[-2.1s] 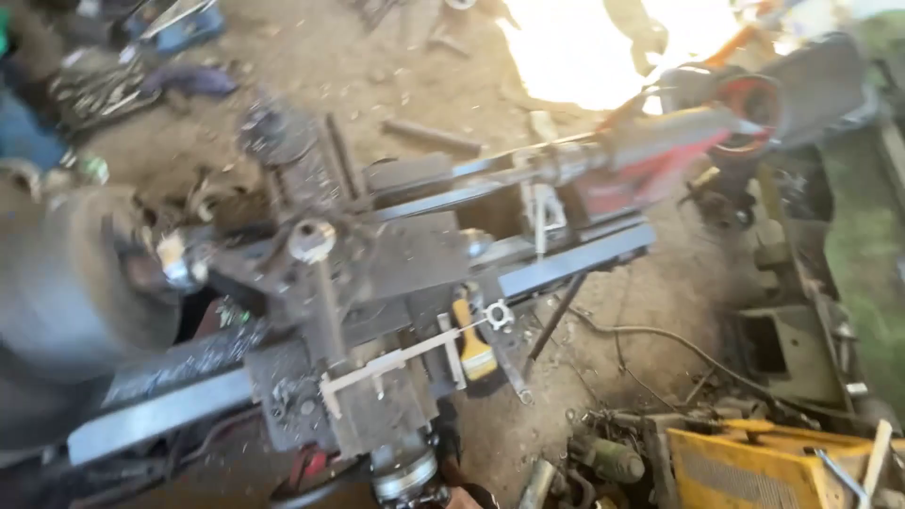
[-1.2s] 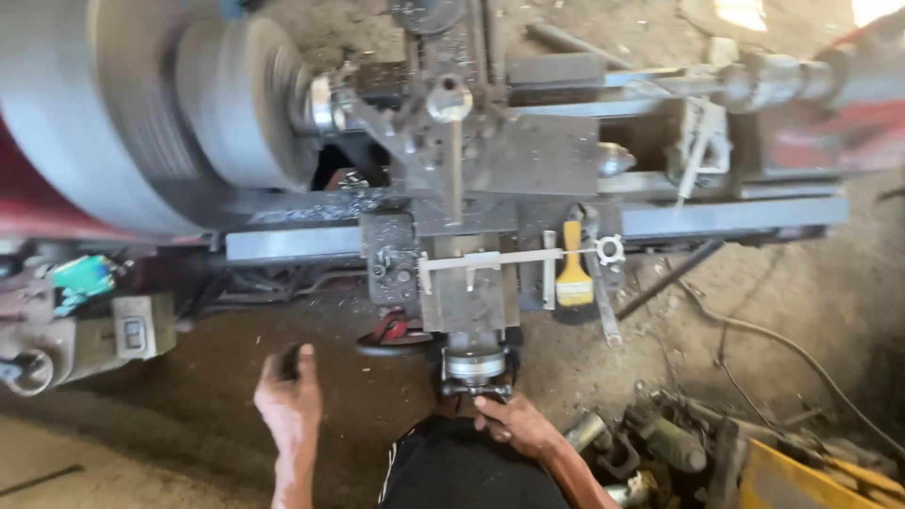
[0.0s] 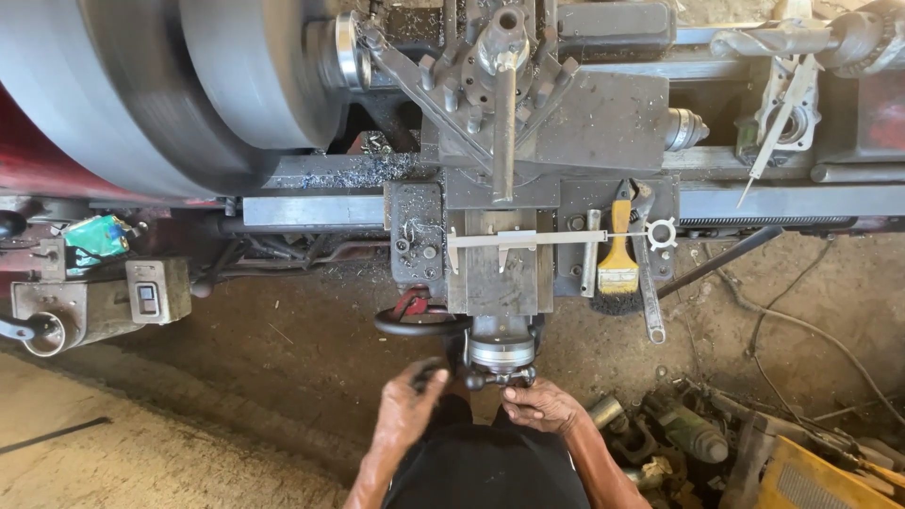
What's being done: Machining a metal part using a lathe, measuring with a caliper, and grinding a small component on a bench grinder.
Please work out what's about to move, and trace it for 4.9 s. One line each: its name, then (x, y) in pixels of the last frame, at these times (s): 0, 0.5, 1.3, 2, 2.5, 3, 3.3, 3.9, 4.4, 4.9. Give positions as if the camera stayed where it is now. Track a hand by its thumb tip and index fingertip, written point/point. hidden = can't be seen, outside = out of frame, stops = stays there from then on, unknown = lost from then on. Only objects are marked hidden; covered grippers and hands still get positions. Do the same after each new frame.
small dark metal part: (426, 375) (455, 387) hidden hidden hidden hidden hidden hidden hidden (405, 366)
left hand: (441, 375)/(437, 362) (481, 387)/(475, 373) (499, 398)/(498, 378) (520, 400)/(511, 390) (479, 386)/(462, 372) (498, 368)/(449, 368) (503, 368)/(446, 372) (532, 389)/(532, 387) (535, 390)/(544, 383) (416, 350)/(424, 363)
right hand: (507, 395)/(496, 392) (499, 396)/(494, 391) (485, 375)/(485, 374) (478, 390)/(471, 378) (548, 387)/(539, 382) (544, 403)/(538, 404) (498, 408)/(493, 413) (444, 384)/(441, 397) (446, 379)/(442, 393) (454, 386)/(450, 406)

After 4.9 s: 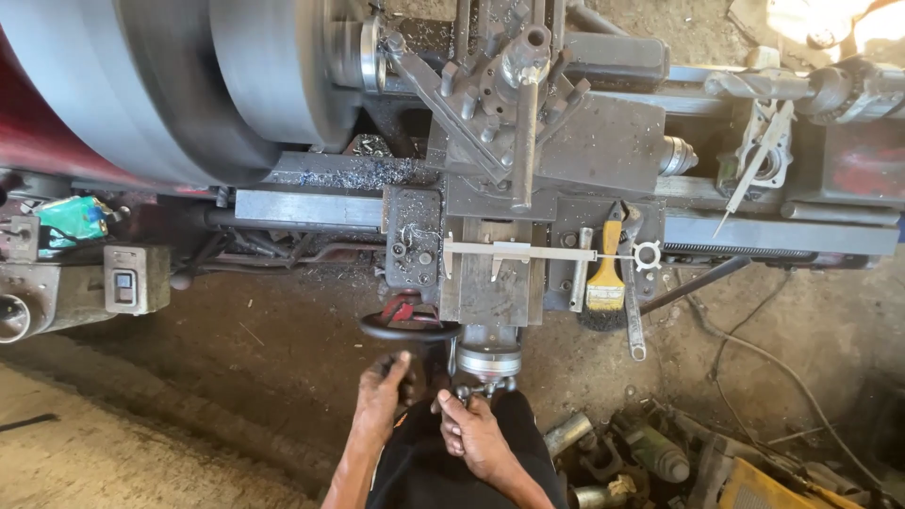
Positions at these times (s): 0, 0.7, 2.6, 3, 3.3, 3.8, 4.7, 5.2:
left hand: (407, 354)/(413, 368) (475, 380)/(484, 364) (479, 409)/(477, 384) (503, 384)/(487, 355) (505, 386)/(476, 355) (508, 383)/(458, 357) (508, 383)/(451, 371) (502, 384)/(461, 383)
right hand: (443, 392)/(438, 413) (464, 407)/(456, 426) (569, 391)/(556, 378) (537, 407)/(534, 395) (526, 411)/(523, 399) (523, 405)/(522, 401) (521, 397)/(520, 395) (495, 393)/(521, 408)

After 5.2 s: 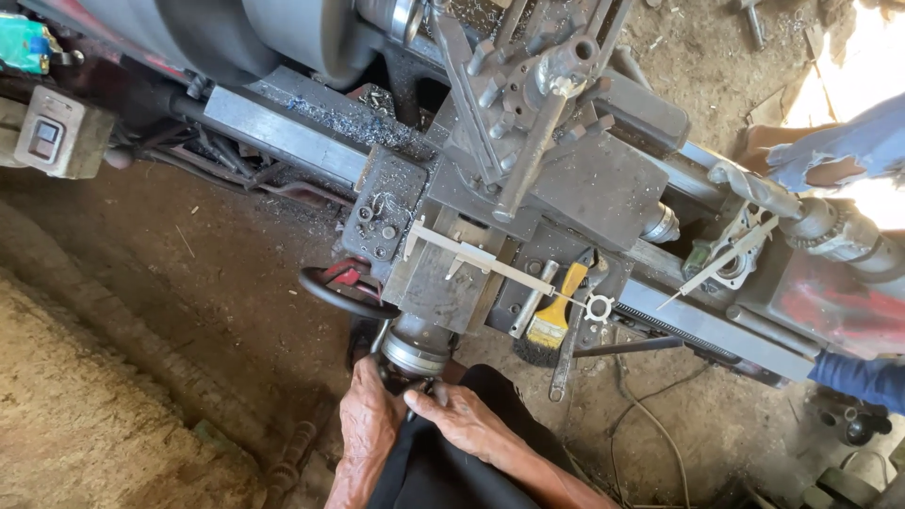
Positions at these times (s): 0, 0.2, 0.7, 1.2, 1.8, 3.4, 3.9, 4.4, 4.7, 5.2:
left hand: (419, 383)/(379, 369) (401, 391)/(380, 365) (400, 399)/(383, 367) (382, 377)/(371, 351) (411, 391)/(387, 353) (311, 270)/(303, 277) (307, 307)/(315, 278) (327, 279)/(307, 277) (321, 273)/(309, 277) (314, 270)/(303, 279)
right hand: (408, 392)/(428, 414) (402, 388)/(402, 392) (391, 375)/(390, 358) (404, 384)/(398, 389) (416, 390)/(395, 377) (410, 390)/(392, 364) (419, 393)/(394, 366) (422, 393)/(389, 365) (422, 392)/(387, 366) (442, 384)/(372, 361)

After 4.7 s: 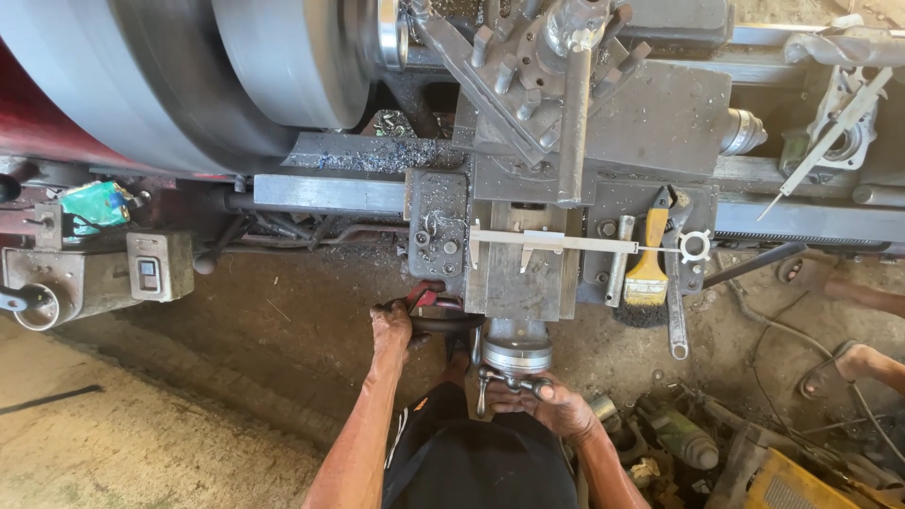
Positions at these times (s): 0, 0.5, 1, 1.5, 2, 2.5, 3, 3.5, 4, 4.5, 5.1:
left hand: (402, 303)/(393, 310) (396, 302)/(389, 314) (405, 319)/(404, 305) (403, 300)/(401, 300) (406, 304)/(404, 302) stops
right hand: (540, 391)/(495, 373) (557, 376)/(480, 373) (520, 388)/(522, 368) (525, 389)/(506, 401) (547, 397)/(519, 396) (540, 398)/(498, 386) (513, 399)/(497, 381) (506, 398)/(496, 383) (499, 397)/(495, 382) (489, 394)/(503, 396) (470, 383)/(498, 380)

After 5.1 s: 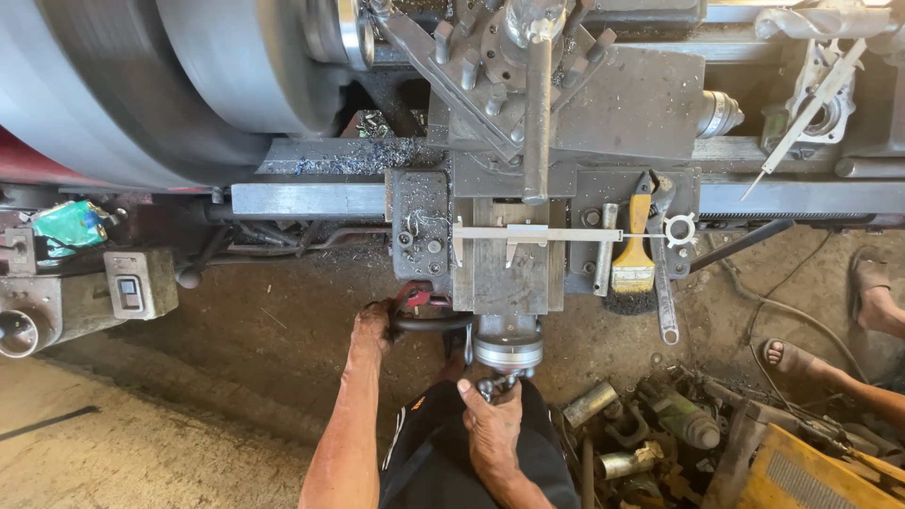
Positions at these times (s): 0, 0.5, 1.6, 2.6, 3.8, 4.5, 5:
small dark metal part: hidden hidden hidden hidden (378, 343) (378, 416) (379, 425)
left hand: (394, 301)/(399, 301) (394, 304)/(400, 298) (394, 303)/(399, 301) (394, 301)/(401, 299) (351, 307)/(377, 322) (363, 382)/(347, 378) (374, 400)/(358, 373)
right hand: (462, 381)/(490, 376) (451, 367)/(470, 385) (494, 372)/(503, 379) (521, 387)/(530, 419) (464, 372)/(468, 385) (507, 375)/(505, 391) unknown

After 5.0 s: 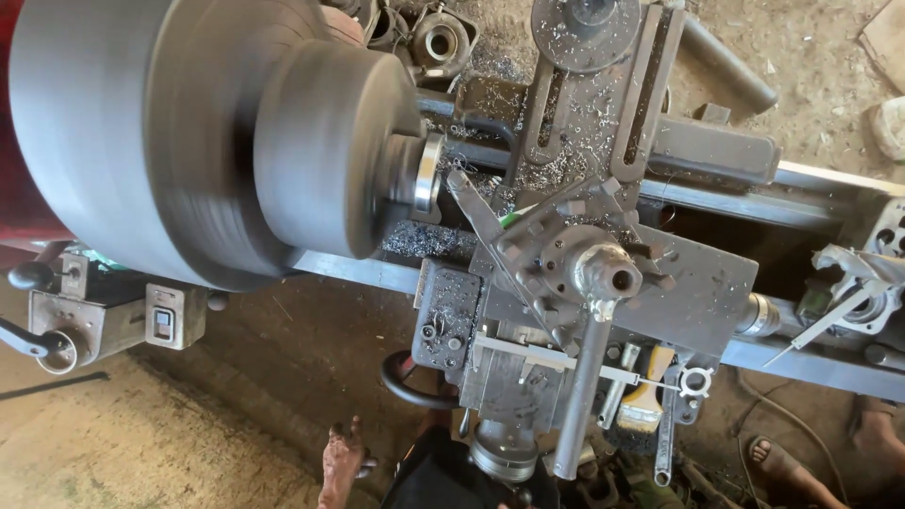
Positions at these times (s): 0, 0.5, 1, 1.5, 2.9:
small dark metal part: (366, 465) (362, 470) (356, 483) (348, 479) (418, 436)
left hand: (366, 439)/(356, 408) (355, 421)/(339, 427) (348, 433)/(336, 440) (343, 446)/(345, 417) (427, 426)/(424, 415)

